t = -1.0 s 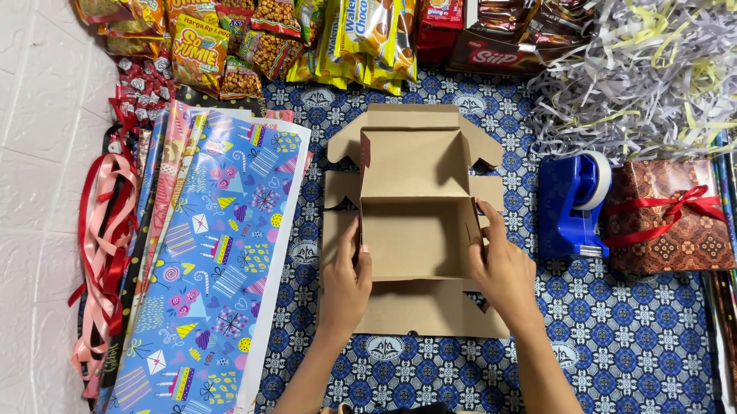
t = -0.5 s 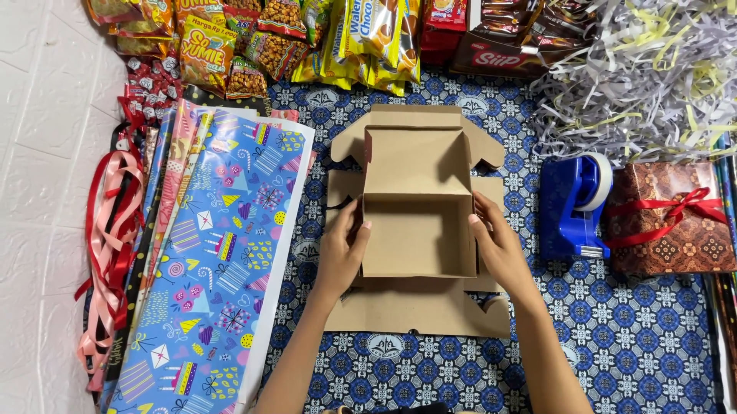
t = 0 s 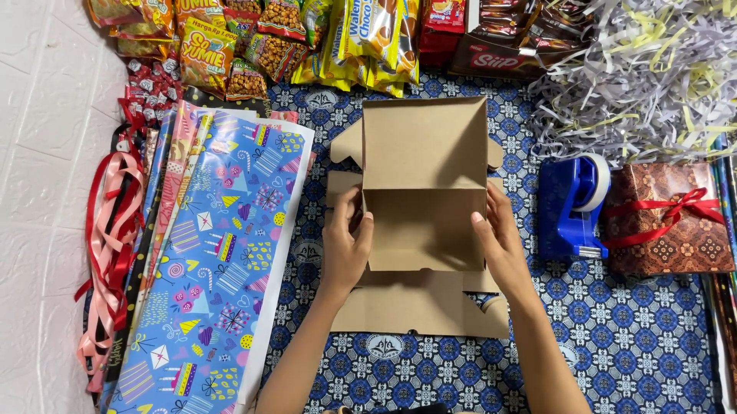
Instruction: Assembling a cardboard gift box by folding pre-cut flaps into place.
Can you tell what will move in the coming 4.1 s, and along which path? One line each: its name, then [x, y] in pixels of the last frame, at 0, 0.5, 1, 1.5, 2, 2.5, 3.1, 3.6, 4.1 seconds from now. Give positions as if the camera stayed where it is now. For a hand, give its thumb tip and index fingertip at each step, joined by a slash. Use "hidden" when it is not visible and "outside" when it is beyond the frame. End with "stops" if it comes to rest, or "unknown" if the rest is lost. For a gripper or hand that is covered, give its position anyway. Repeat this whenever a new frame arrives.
open brown cardboard gift box: [424, 189] [427, 191] [422, 209] [414, 193] [416, 191] [422, 184] stops
left hand: [370, 211]/[363, 182] [368, 204]/[364, 181] [365, 215]/[369, 199] [367, 209]/[360, 186] [368, 221]/[360, 189] [371, 223]/[366, 176] [364, 211]/[359, 174] [365, 215]/[362, 179] [360, 215]/[362, 180]
right hand: [474, 213]/[479, 179] [469, 211]/[472, 190] [461, 213]/[457, 191] [471, 217]/[466, 189] [468, 224]/[471, 191] [467, 224]/[475, 188] stops

